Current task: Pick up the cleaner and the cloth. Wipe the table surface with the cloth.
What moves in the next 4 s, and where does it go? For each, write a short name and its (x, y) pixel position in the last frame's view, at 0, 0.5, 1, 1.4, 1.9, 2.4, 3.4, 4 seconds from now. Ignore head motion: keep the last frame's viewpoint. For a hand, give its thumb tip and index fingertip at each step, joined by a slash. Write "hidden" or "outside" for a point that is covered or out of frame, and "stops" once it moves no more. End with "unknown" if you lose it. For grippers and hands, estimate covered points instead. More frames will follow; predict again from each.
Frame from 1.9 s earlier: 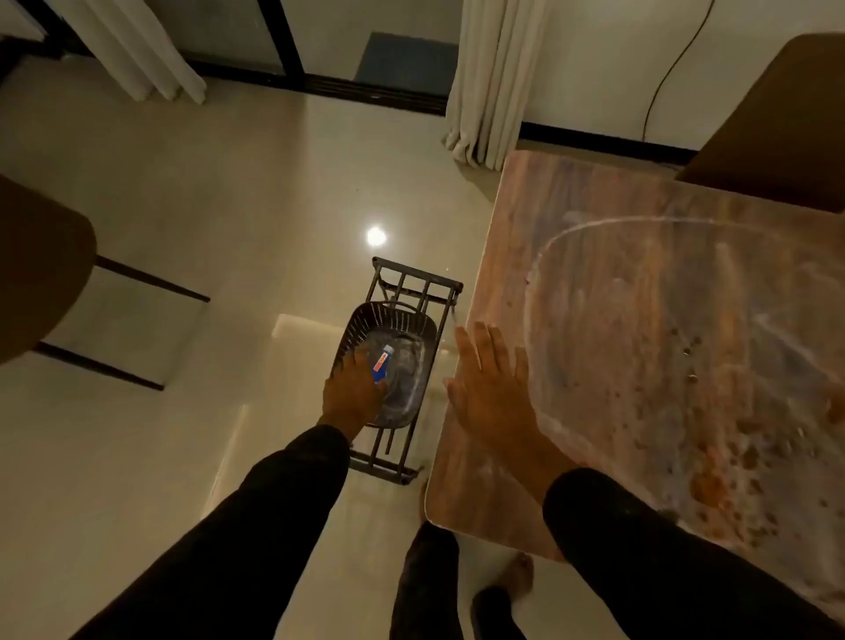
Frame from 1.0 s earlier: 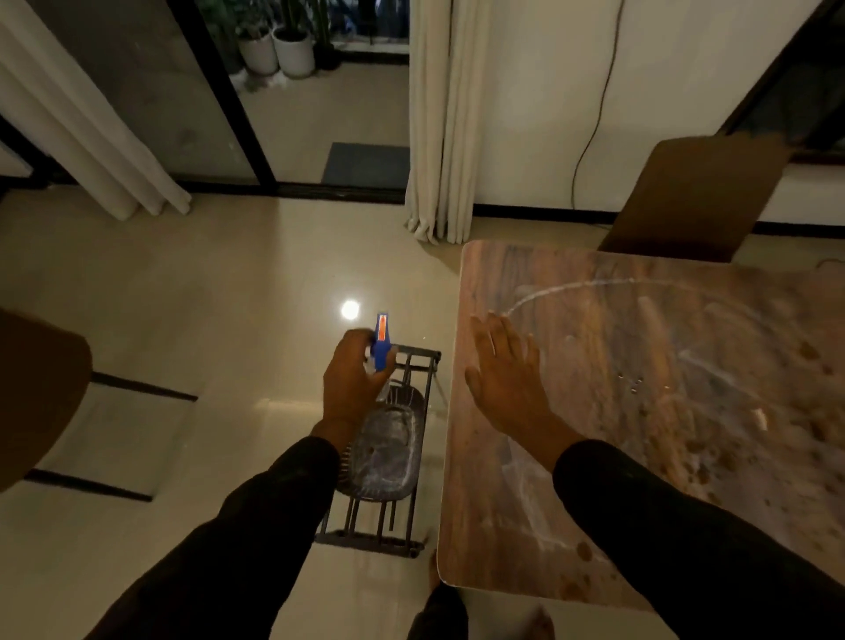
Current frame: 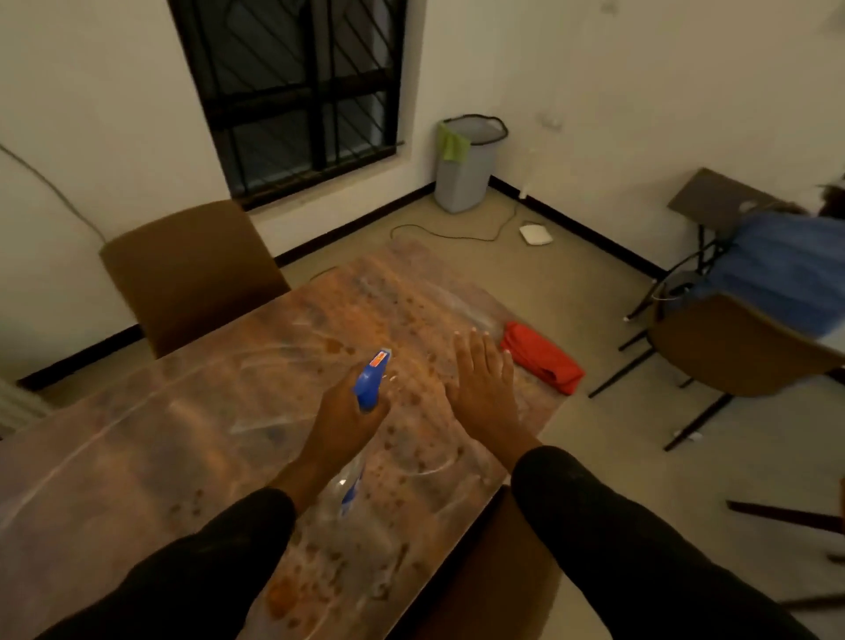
clear spray bottle with blue nozzle: (366, 397) (441, 368) (409, 358) (284, 392) outside outside outside outside
red cloth: (543, 356) (547, 350) (490, 355) (347, 353) (142, 445) (65, 504) (67, 518) outside
left hand: (388, 396)/(380, 397) (458, 367)/(458, 355) (423, 361)/(425, 353) (305, 385)/(300, 370) outside outside outside outside
right hand: (445, 378)/(462, 339) (529, 356)/(539, 332) (483, 348)/(487, 325) (332, 351)/(342, 311) (113, 429)/(136, 387) (38, 495)/(61, 443) (49, 526)/(61, 476) outside

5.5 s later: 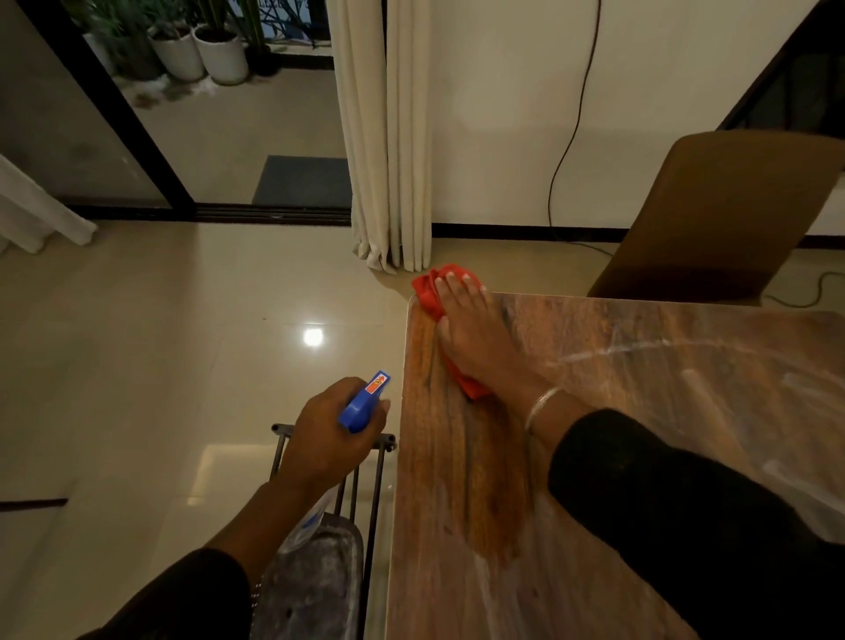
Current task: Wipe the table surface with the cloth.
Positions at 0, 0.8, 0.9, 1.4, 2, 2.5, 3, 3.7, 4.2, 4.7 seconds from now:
clear spray bottle with blue nozzle: (355, 417) (373, 406) (378, 397) (375, 399) (384, 395) (514, 366) (601, 368) (696, 352) (736, 332) (752, 343)
red cloth: (453, 321) (485, 402) (485, 461) (501, 387) (498, 437) (590, 358) (637, 327) (703, 332) (678, 356) (707, 470)
left hand: (385, 404)/(376, 405) (406, 399)/(396, 393) (409, 391)/(400, 386) (406, 390)/(397, 391) (419, 392)/(408, 387) (546, 366)/(536, 372) (627, 365)/(626, 377) (741, 353)/(720, 353) (783, 328)/(760, 317) (792, 343)/(780, 330)
right hand: (443, 316)/(445, 279) (474, 423)/(473, 370) (486, 492)/(476, 432) (485, 408)/(487, 359) (492, 460)/(490, 406) (582, 370)/(588, 325) (633, 317)/(640, 282) (693, 325)/(703, 288) (679, 357)/(672, 323) (702, 498)/(692, 445)

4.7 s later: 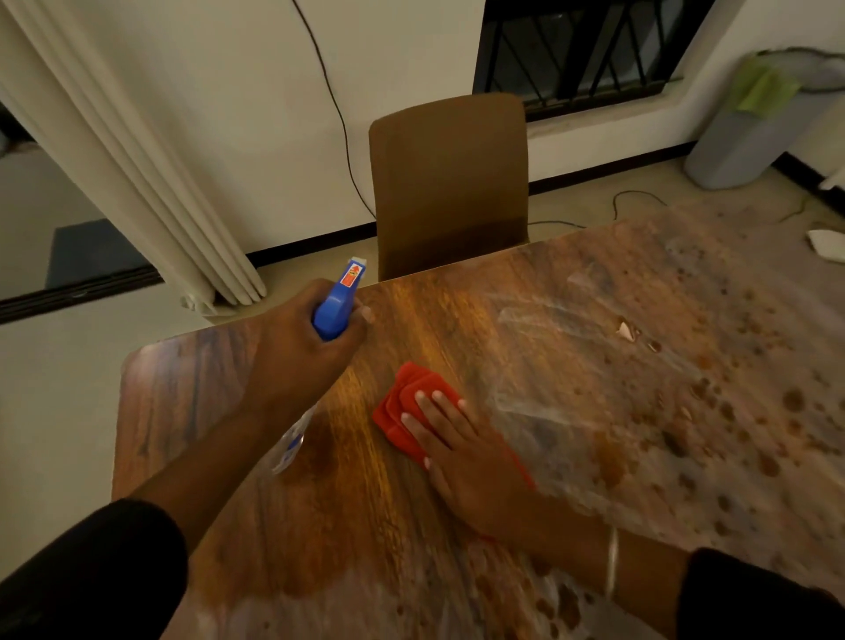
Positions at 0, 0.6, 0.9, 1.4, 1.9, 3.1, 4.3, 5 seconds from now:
clear spray bottle with blue nozzle: (330, 322) (306, 358) (354, 341) (427, 293) (519, 289) (671, 286) (647, 243) (618, 237)
red cloth: (429, 429) (492, 450) (479, 314) (548, 419) (518, 354) (623, 381) (687, 276) (625, 237)
left hand: (365, 310)/(355, 301) (342, 341)/(335, 334) (385, 331)/(372, 311) (453, 287)/(451, 284) (551, 287)/(539, 275) (697, 298)/(675, 306) (666, 249)/(665, 246) (654, 237)/(626, 242)
right hand: (430, 456)/(412, 411) (493, 477)/(480, 428) (471, 310)/(473, 278) (554, 444)/(538, 396) (511, 374)/(491, 342) (599, 368)/(591, 338) (684, 277)/(676, 253) (611, 239)/(613, 210)

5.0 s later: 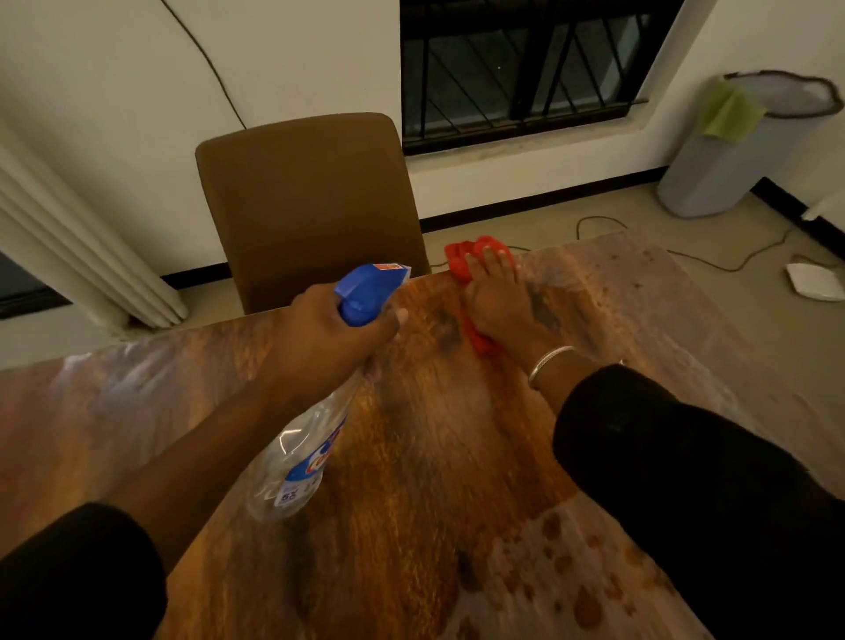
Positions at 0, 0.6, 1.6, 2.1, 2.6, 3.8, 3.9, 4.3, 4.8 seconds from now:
clear spray bottle with blue nozzle: (359, 303) (391, 293) (514, 241) (526, 267) (552, 281) (562, 303) (573, 312) (508, 287) (497, 284)
red cloth: (481, 284) (558, 266) (620, 283) (664, 314) (663, 304) (708, 368) (658, 390) (659, 357) (706, 381)
left hand: (399, 306)/(383, 308) (432, 298)/(413, 303) (553, 242)/(547, 246) (564, 267)/(538, 278) (600, 282)/(564, 295) (610, 307)/(588, 316) (625, 316)/(593, 328) (557, 298)/(548, 304) (557, 298)/(534, 303)
right hand: (460, 286)/(470, 251) (552, 263)/(551, 236) (617, 285)/(610, 259) (654, 318)/(655, 286) (654, 303)/(657, 273) (685, 368)/(696, 333) (631, 398)/(640, 357) (647, 363)/(649, 327) (699, 391)/(702, 354)

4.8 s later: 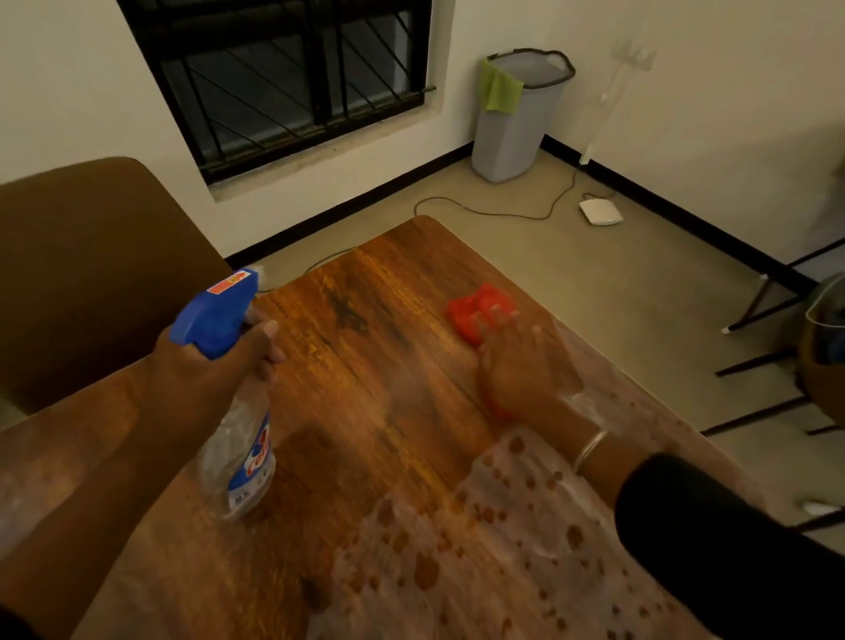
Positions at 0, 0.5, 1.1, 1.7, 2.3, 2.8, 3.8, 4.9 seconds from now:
clear spray bottle with blue nozzle: (210, 333) (304, 356) (246, 447) outside outside (531, 588) (565, 481) (538, 436)
red cloth: (487, 335) (497, 364) (323, 518) (486, 524) (734, 523) (621, 538) (609, 387) (665, 451)
left hand: (271, 328)/(269, 333) (351, 350)/(343, 365) (296, 446)/(280, 461) outside outside (567, 601)/(554, 621) (596, 503)/(571, 496) (569, 451)/(557, 452)
right hand: (483, 346)/(480, 313) (504, 373)/(490, 341) (305, 573)/(279, 518) (488, 572)/(477, 514) (729, 537)/(725, 490) (601, 584)/(586, 524) (593, 397)/(596, 360) (657, 490)/(651, 439)

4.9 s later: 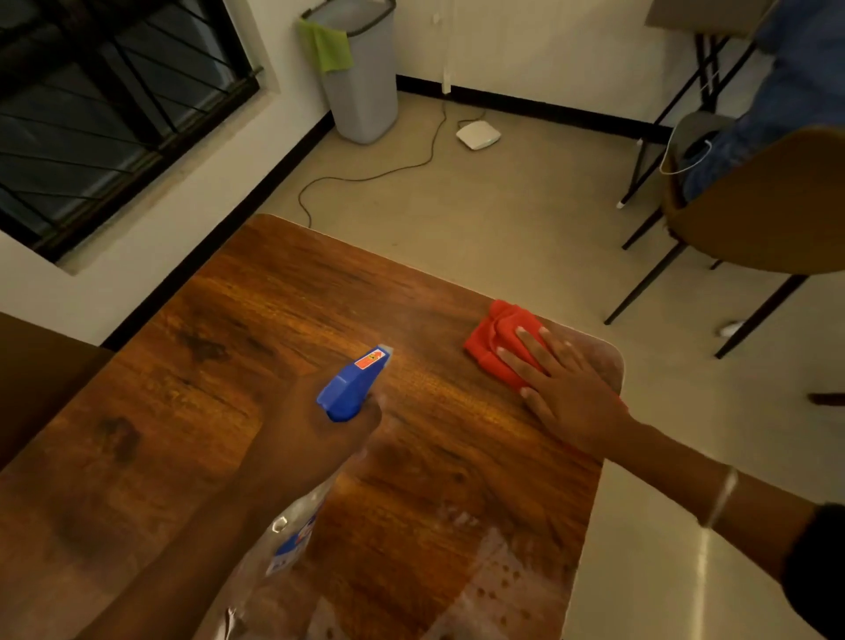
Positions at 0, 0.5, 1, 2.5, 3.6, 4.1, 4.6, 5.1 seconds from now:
clear spray bottle with blue nozzle: (342, 401) (376, 410) (383, 396) (324, 500) outside outside outside outside
red cloth: (518, 351) (457, 308) (514, 330) (520, 435) (332, 544) (442, 551) (445, 597) outside
left hand: (378, 401)/(365, 407) (412, 415)/(399, 413) (428, 402)/(399, 411) (365, 498)/(348, 510) outside outside outside outside
right hand: (520, 388)/(505, 346) (450, 322)/(440, 288) (492, 331)/(488, 297) (514, 470)/(493, 423) (318, 586)/(299, 527) (430, 576)/(427, 511) outside/(424, 572) outside

